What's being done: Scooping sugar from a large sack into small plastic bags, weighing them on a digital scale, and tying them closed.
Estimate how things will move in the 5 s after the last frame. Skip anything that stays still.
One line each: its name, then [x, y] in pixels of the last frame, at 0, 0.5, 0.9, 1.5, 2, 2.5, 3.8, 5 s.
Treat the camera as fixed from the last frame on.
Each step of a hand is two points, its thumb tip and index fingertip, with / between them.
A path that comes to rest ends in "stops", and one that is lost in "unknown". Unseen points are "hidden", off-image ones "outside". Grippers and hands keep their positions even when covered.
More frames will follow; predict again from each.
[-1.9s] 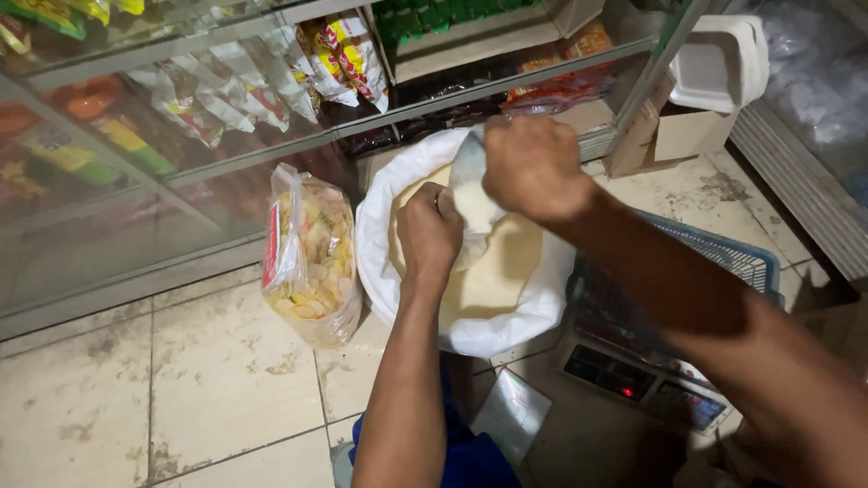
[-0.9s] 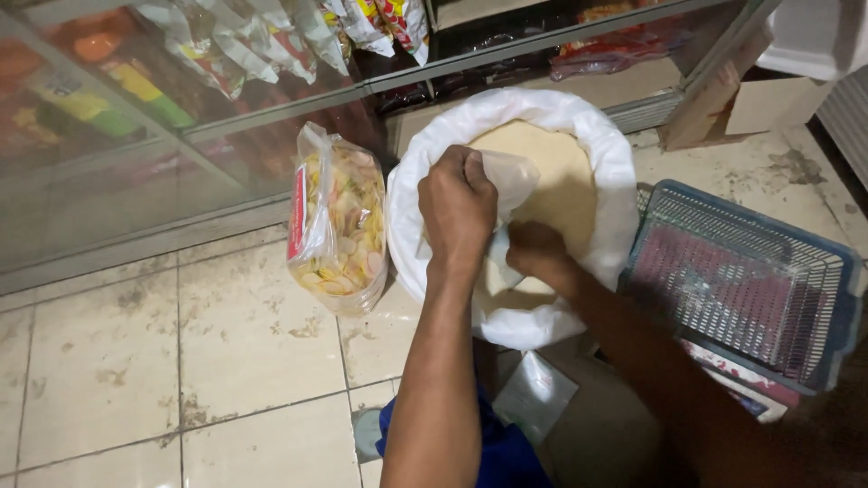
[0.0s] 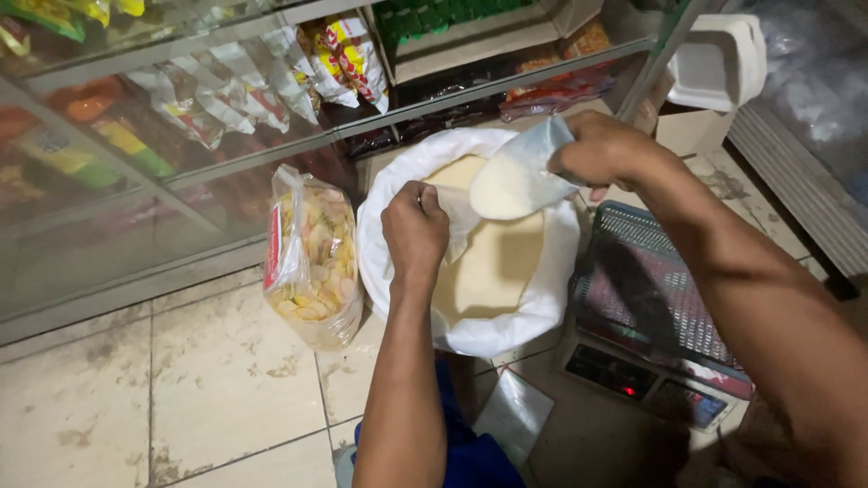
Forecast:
metal scoop: [523, 172] [460, 175] [502, 187] [487, 248] [471, 273] [523, 179] [491, 249] [489, 175]
small clear plastic bag of sugar: [457, 221] [464, 230] [453, 227] [446, 208] [443, 207] [460, 228] [459, 224] [466, 236]
left hand: [424, 192]/[434, 196] [426, 192]/[438, 199] [427, 192]/[436, 196] [417, 183]/[427, 185] [411, 183]/[420, 183] [432, 196]/[441, 199] stops
right hand: [554, 165]/[558, 153] [487, 160]/[497, 138] [539, 179]/[546, 169] [522, 239]/[521, 235] [491, 268]/[492, 260] [558, 175]/[557, 166] [506, 234]/[505, 233] [532, 156]/[530, 145]

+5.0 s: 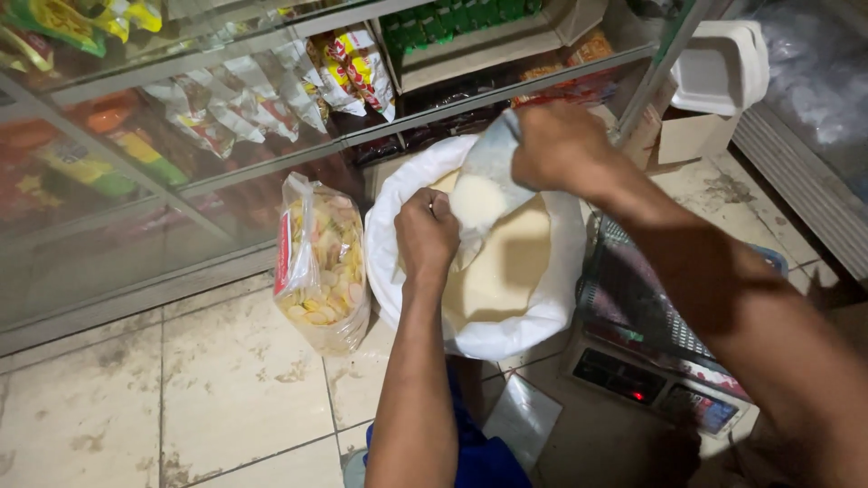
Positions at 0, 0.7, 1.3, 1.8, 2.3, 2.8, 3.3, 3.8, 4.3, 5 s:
metal scoop: [490, 179] [506, 258] [494, 275] stops
small clear plastic bag of sugar: [468, 240] [469, 226] [469, 228] [467, 229] [463, 228] [475, 229] [497, 218] [451, 218] [454, 208] [490, 211]
left hand: [435, 199]/[446, 204] [438, 202]/[448, 206] [440, 205]/[437, 205] [436, 195]/[448, 200] [430, 199]/[437, 201] [438, 172]/[445, 173] [451, 262]/[495, 263] [415, 236]/[418, 248] [423, 235]/[405, 235] [456, 250]/[501, 213]
right hand: [532, 160]/[531, 150] [518, 218]/[526, 218] [486, 197]/[490, 206] [483, 207]/[479, 206] [483, 205]/[478, 206] [500, 196]/[501, 211] [511, 172]/[495, 175] [490, 172]/[479, 174] [488, 166]/[478, 168] [480, 136]/[472, 137]

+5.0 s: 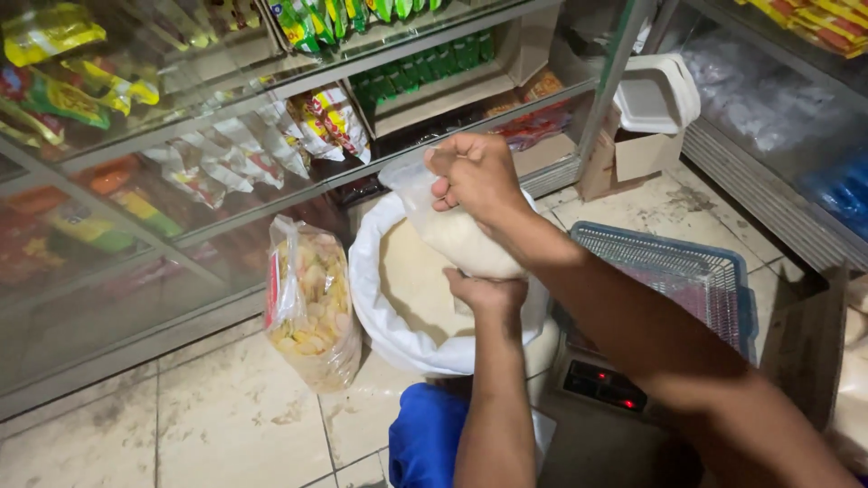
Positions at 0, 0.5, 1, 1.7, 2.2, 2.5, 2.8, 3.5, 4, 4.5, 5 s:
small clear plastic bag of sugar: [454, 221] [439, 202] [447, 229] [458, 205] [552, 214] [671, 234] [680, 269] [674, 309] [669, 315] [684, 311] [684, 311]
left hand: [429, 261]/[467, 223] [408, 226]/[456, 217] [395, 236]/[408, 216] [434, 228]/[479, 216] [480, 172]/[488, 167] [616, 214]/[599, 213] [644, 248]/[639, 249] [655, 293]/[640, 300] [660, 304]/[632, 292] [675, 285]/[641, 265] [664, 284]/[634, 266]
right hand: [435, 156]/[429, 157] [446, 155]/[439, 156] [442, 170]/[434, 169] [461, 141]/[456, 145] [564, 160]/[569, 174] [685, 195]/[696, 218] [703, 258]/[712, 262] [689, 304]/[698, 323] [682, 312]/[691, 308] [713, 289]/[731, 278] [711, 291]/[728, 284]

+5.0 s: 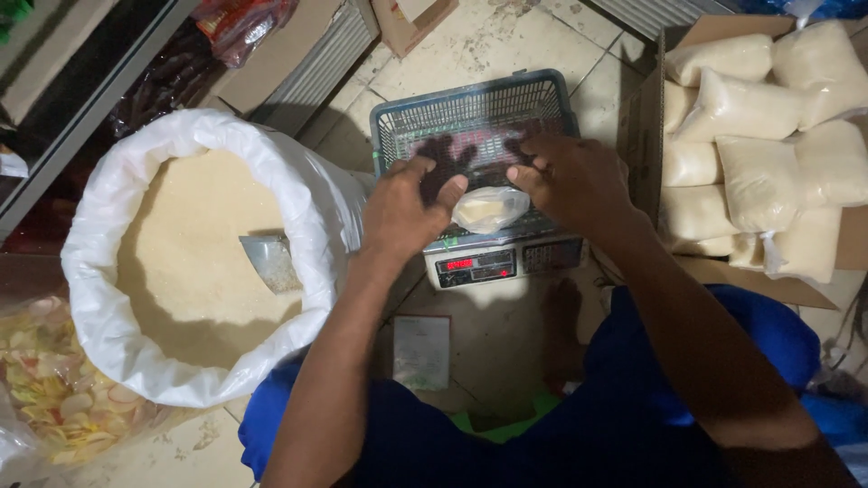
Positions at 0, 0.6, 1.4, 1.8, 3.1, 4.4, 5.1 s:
metal scoop: [270, 262] [270, 262] [270, 262] [270, 262] [239, 238] [43, 147] [270, 242]
small clear plastic bag of sugar: [490, 209] [497, 209] [484, 196] [284, 217] [9, 313] [101, 284] [38, 317]
left hand: [457, 187]/[429, 170] [491, 202]/[485, 197] [463, 191]/[458, 196] [239, 184]/[234, 149] outside [28, 268]/[57, 252] outside
right hand: [510, 171]/[529, 151] [513, 193]/[514, 183] [505, 193]/[511, 191] [333, 163]/[310, 145] [265, 196]/[269, 189] [121, 81]/[111, 55] [276, 226]/[278, 227]

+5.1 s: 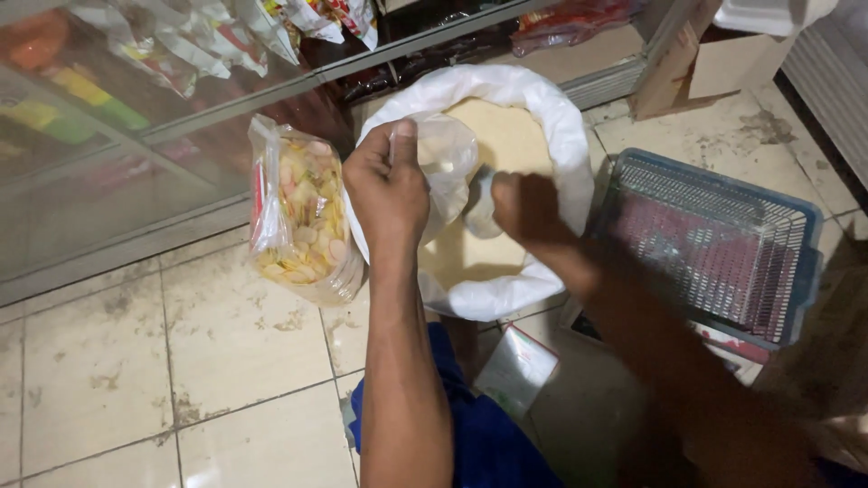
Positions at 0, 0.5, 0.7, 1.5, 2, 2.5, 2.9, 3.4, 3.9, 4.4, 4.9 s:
metal scoop: [483, 203] [496, 190] [527, 140] [537, 69] [489, 231] stops
small clear plastic bag of sugar: [443, 165] [428, 157] [431, 160] [450, 166] [453, 184] [453, 191] [528, 163] [777, 232] [721, 284] [717, 293] [717, 293]
left hand: [401, 129]/[421, 126] [384, 122]/[401, 120] [391, 128]/[405, 125] [414, 132]/[424, 131] [426, 137]/[437, 144] [426, 149]/[433, 153] [509, 91]/[506, 89] [788, 183]/[788, 184] [738, 262]/[721, 263] [750, 244]/[704, 214] [734, 238]/[684, 215]
right hand: [507, 195]/[508, 197] [535, 167]/[536, 164] [575, 132]/[575, 124] [598, 71]/[608, 61] [467, 152]/[475, 133] [480, 148]/[476, 152] [569, 109]/[560, 127] [857, 208]/[843, 226] [738, 295]/[750, 295] [803, 278]/[807, 284] [827, 275]/[821, 278]

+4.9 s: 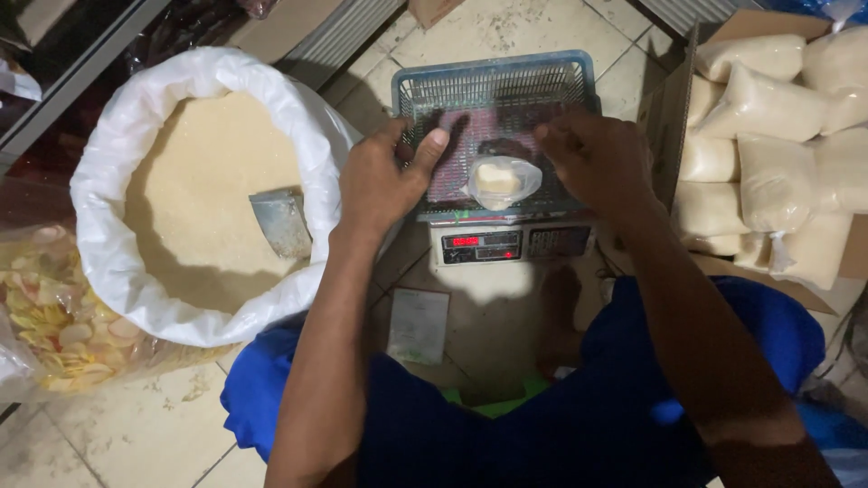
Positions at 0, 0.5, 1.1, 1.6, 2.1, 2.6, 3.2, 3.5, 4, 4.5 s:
metal scoop: [282, 222] [282, 222] [279, 238] [221, 249] [500, 101] [506, 148] [529, 143] [551, 133] [565, 127] [543, 137]
left hand: [442, 138]/[413, 131] [429, 158]/[402, 143] [148, 224]/[92, 169] [128, 207]/[76, 187] [272, 188]/[258, 158] [478, 218]/[478, 193] [455, 204]/[458, 181] [386, 187]/[379, 160] [279, 170]/[261, 146] [422, 204]/[422, 185]
right hand: [548, 130]/[550, 133] [517, 156]/[507, 151] [278, 199]/[279, 199] [244, 227]/[243, 231] [540, 79]/[561, 84] [533, 157]/[533, 140] [566, 136]/[572, 137] [605, 123]/[606, 127] [621, 122]/[624, 142] [584, 128]/[586, 131]

